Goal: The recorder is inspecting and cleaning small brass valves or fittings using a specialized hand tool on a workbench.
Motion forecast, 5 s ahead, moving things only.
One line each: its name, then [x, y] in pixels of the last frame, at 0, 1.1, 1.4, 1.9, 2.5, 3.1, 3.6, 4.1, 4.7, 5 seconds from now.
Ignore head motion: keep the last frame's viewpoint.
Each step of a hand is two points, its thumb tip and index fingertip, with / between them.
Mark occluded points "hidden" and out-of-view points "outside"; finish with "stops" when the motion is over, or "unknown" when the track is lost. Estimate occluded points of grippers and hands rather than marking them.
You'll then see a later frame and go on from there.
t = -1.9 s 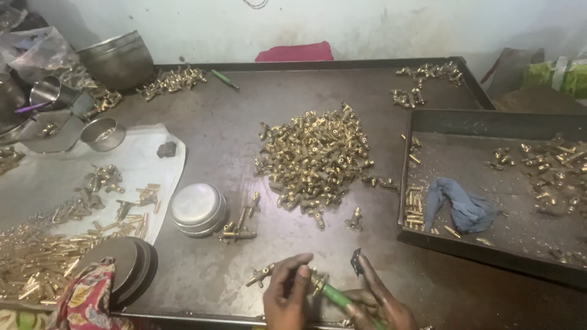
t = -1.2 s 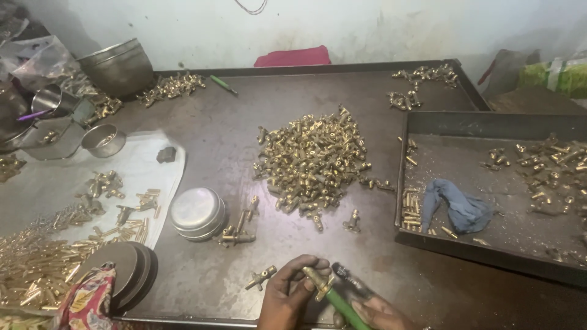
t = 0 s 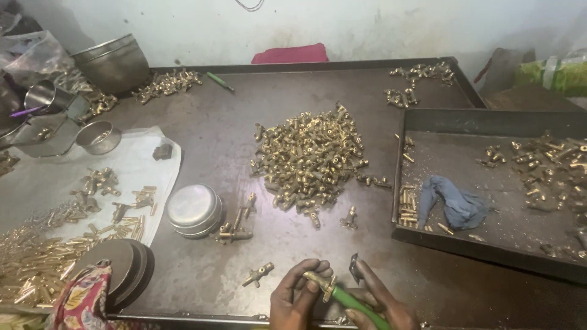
green-handled hand tool: [358, 306] [377, 309] [379, 299] [356, 275] [355, 307] [348, 319] [358, 319] [354, 317] [349, 315] [335, 309]
small brass valve: [314, 218] [317, 216] [324, 230] [324, 261] [311, 315] [325, 315] [332, 325] [329, 319] [324, 313] [308, 299]
left hand: [315, 281]/[315, 263] [321, 218]/[309, 212] [313, 232]/[320, 224] [307, 275]/[319, 253] [316, 309]/[317, 291] [342, 298]/[343, 294] [351, 309]/[354, 306] [346, 307]/[351, 308] [342, 302]/[340, 301] [327, 286]/[319, 281]
right hand: [349, 307]/[361, 259] [375, 312]/[387, 265] [371, 301]/[385, 258] [354, 281]/[354, 240] [356, 307]/[369, 264] [359, 300]/[358, 267] [354, 246]/[356, 230] [350, 273]/[353, 240] [346, 282]/[336, 251] [341, 311]/[352, 262]

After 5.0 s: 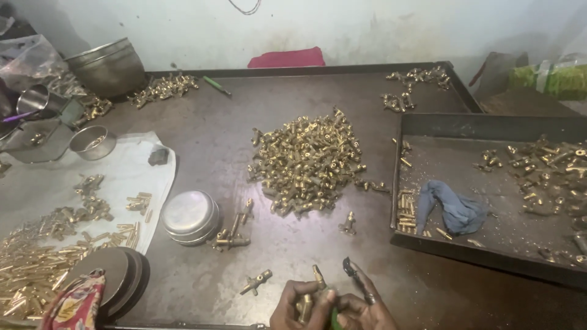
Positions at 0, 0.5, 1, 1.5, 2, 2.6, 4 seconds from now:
green-handled hand tool: [333, 315] [325, 317] [337, 309] [337, 316] [342, 313] [347, 311] [342, 319]
small brass valve: [305, 306] [294, 288] [312, 285] [310, 290] [284, 273] [311, 289] [315, 304]
left hand: [325, 292]/[316, 287] [272, 270]/[284, 260] [298, 278]/[299, 255] [304, 290]/[303, 268] [279, 276]/[272, 251] [309, 290]/[308, 273] [309, 299]/[307, 281]
right hand: [339, 317]/[349, 267] [333, 324]/[338, 269] [345, 309]/[347, 261] [348, 308]/[327, 291] [349, 311]/[353, 260] [341, 309]/[351, 264] [343, 316]/[343, 268]

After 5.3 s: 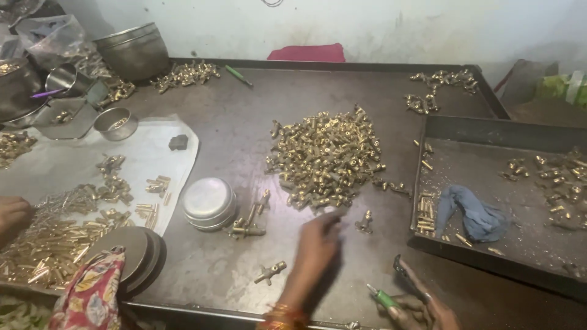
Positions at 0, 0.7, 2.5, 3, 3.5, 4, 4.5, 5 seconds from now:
green-handled hand tool: [390, 303] [374, 287] outside [371, 325] [359, 308] [355, 310] [352, 305] [357, 305]
small brass valve: hidden [347, 260] hidden hidden hidden [315, 278] [329, 280] [332, 276]
left hand: [338, 225]/[340, 212] [345, 251]/[347, 247] [376, 325]/[373, 327] unknown
right hand: [390, 303]/[403, 264] [376, 289]/[391, 251] [377, 285]/[376, 256] [356, 314]/[354, 280] [372, 298]/[379, 250] [366, 315]/[377, 265] [358, 313]/[373, 260] [367, 307]/[373, 261]

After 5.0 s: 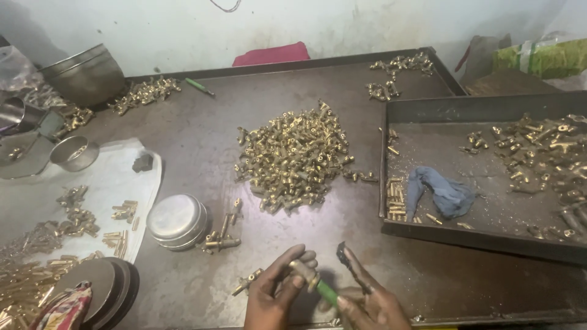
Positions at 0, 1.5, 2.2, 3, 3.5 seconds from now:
green-handled hand tool: [334, 299] [330, 302] [358, 300] [361, 305] [350, 292]
small brass valve: [306, 274] [301, 287] [164, 240] hidden hidden
small brass valve: hidden hidden hidden [271, 207] [273, 236]
left hand: [301, 277]/[298, 249] [295, 287]/[295, 268] [169, 256]/[167, 233] [270, 204]/[267, 202] [266, 234]/[270, 222]
right hand: [342, 299]/[346, 253] [340, 300]/[339, 254] [366, 299]/[369, 257] [368, 304]/[374, 264] [356, 296]/[363, 250]

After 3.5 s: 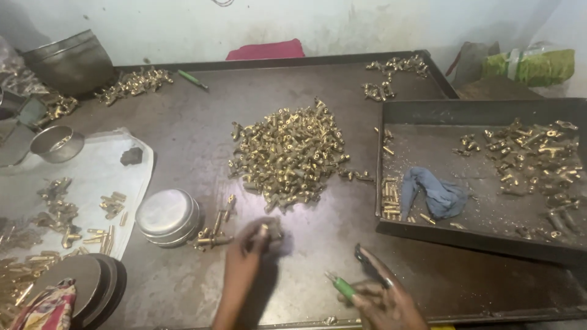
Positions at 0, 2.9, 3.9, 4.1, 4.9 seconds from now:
green-handled hand tool: [349, 291] outside [348, 323] [351, 324] outside
small brass valve: [271, 234] outside [324, 300] [323, 294] [262, 270]
left hand: [265, 232]/[269, 220] [351, 316]/[351, 308] [299, 280]/[311, 273] [313, 286]/[317, 273] [283, 282]/[275, 256]
right hand: [355, 296]/[362, 250] [366, 294]/[364, 250] outside/[361, 270] [358, 326]/[364, 270] [370, 328]/[353, 292]

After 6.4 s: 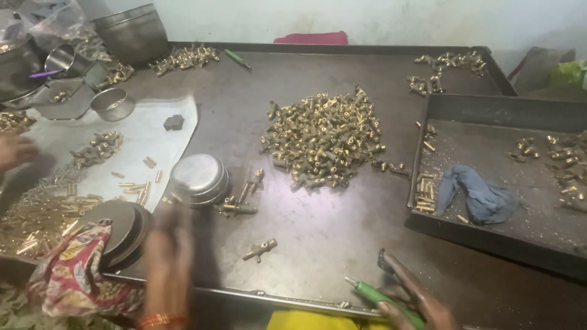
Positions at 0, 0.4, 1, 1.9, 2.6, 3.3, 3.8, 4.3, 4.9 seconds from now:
green-handled hand tool: [385, 303] [390, 302] [384, 293] [382, 311] [376, 306] hidden hidden outside [347, 323]
small brass valve: hidden [292, 181] [322, 248] [312, 280] [337, 299] hidden hidden outside [309, 290]
left hand: [177, 221]/[179, 206] [294, 180]/[287, 179] [315, 250]/[323, 242] [313, 281]/[305, 254] [346, 297]/[339, 269] unknown
right hand: [380, 298]/[389, 254] [387, 300]/[400, 260] [379, 295]/[390, 250] [376, 310]/[388, 271] [384, 309]/[400, 266] [376, 323]/[384, 261] [374, 313]/[378, 275] [391, 299]/[367, 253] [357, 327]/[368, 272]

